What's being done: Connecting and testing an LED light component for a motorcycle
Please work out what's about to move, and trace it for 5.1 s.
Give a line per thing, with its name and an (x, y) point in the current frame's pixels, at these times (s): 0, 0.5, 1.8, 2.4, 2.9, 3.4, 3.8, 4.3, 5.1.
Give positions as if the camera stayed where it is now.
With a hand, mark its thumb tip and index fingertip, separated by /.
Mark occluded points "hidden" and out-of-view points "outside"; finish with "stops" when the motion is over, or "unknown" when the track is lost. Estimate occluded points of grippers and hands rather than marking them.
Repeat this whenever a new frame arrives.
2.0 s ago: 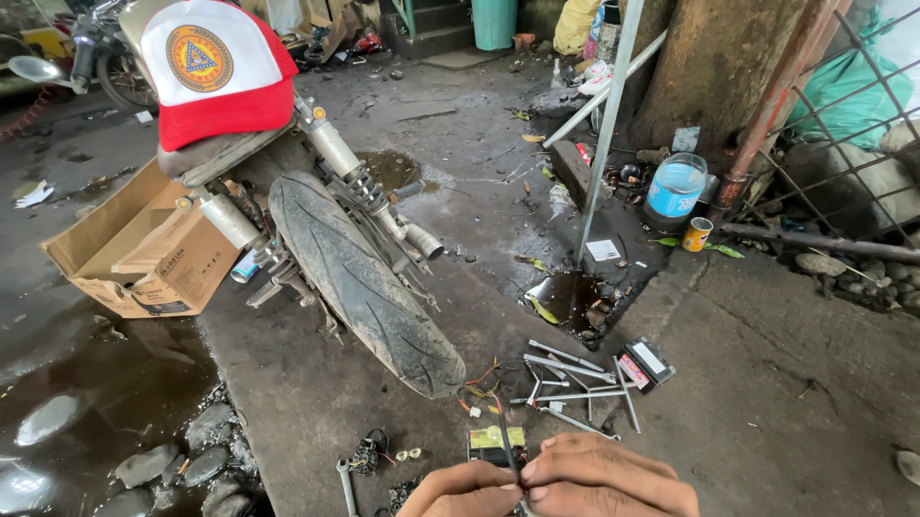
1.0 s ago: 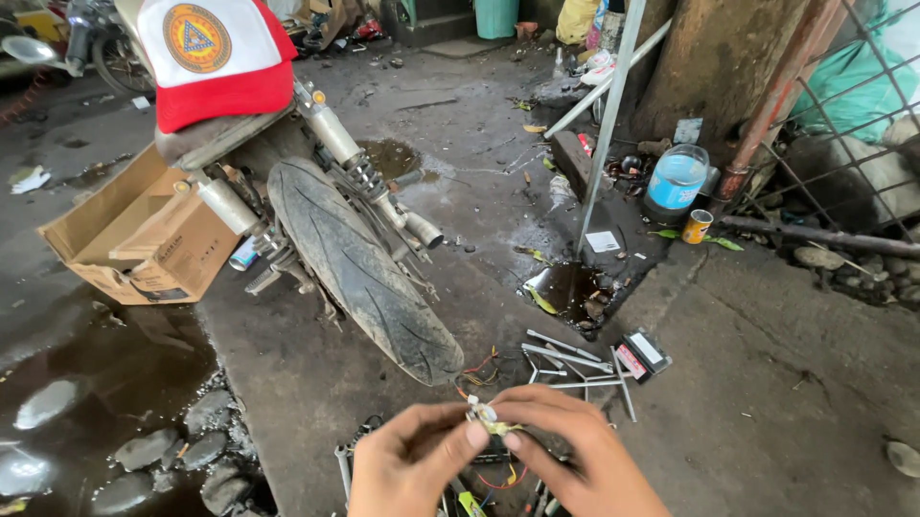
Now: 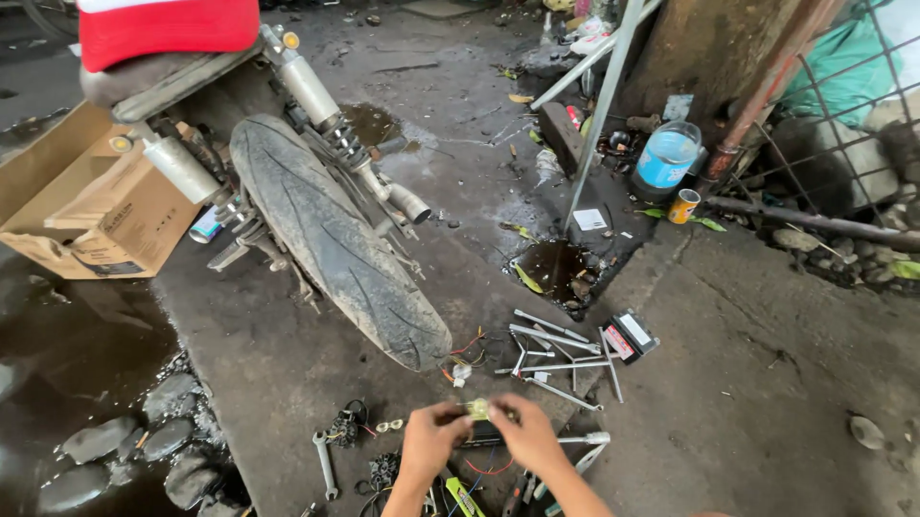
left hand: (473, 421)/(472, 414) (459, 422)/(455, 421) (458, 429)/(453, 423) (458, 428)/(454, 422) (457, 428)/(454, 423) (445, 434)/(431, 437) (458, 428)/(455, 423) stops
right hand: (489, 415)/(483, 404) (487, 487)/(484, 491) (478, 468)/(476, 458) (474, 464)/(474, 456) (475, 463)/(476, 457) (482, 462)/(476, 449) (477, 463)/(474, 457) (473, 462)/(471, 457) (478, 457)/(472, 453)

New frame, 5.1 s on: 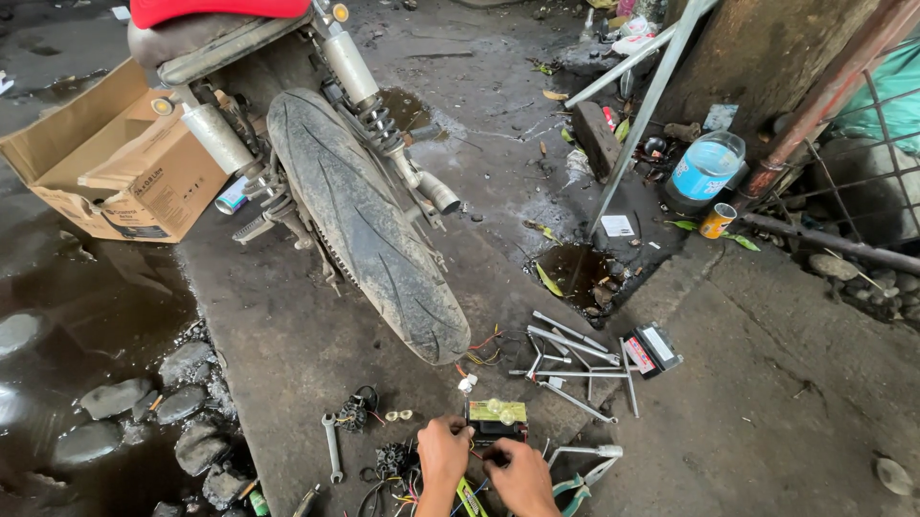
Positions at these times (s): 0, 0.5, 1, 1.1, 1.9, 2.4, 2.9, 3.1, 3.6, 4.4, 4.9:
right hand: (489, 464)/(482, 460) (500, 432)/(499, 440) (491, 412)/(486, 407) (492, 408)/(487, 406) (489, 408)/(483, 407) (491, 411)/(497, 402) (490, 413)/(490, 407) (489, 409)/(482, 408) (501, 414)/(496, 411) (505, 458)/(506, 468) (492, 452)/(502, 467)

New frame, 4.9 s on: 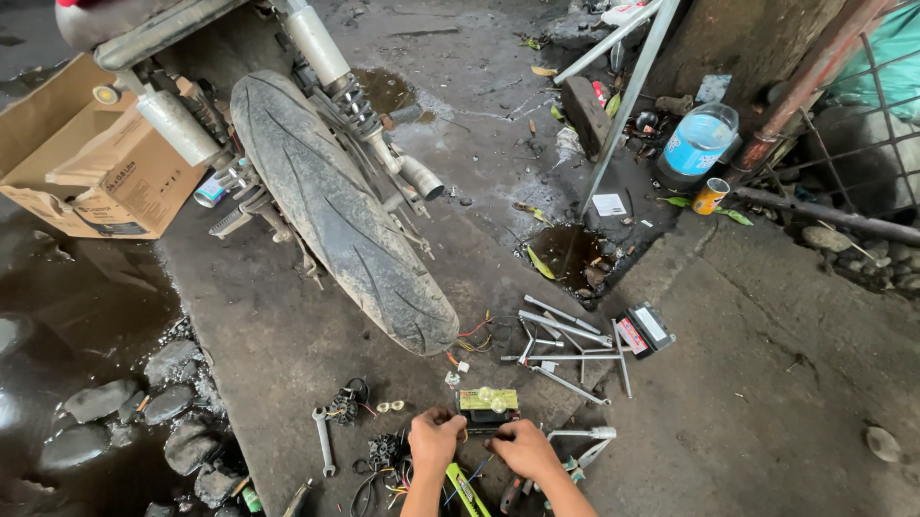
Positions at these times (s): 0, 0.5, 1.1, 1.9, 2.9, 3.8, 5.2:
left hand: (462, 419)/(459, 424) (461, 421)/(459, 425) (462, 421)/(458, 421) (461, 428)/(452, 420) (443, 439)/(443, 435) (449, 438)/(451, 432) (461, 435)/(457, 426)
right hand: (484, 440)/(495, 454) (480, 439)/(479, 446) (470, 445)/(468, 454) (468, 443)/(464, 436) (471, 443)/(469, 441) (470, 444)/(474, 450) (472, 437)/(474, 442)

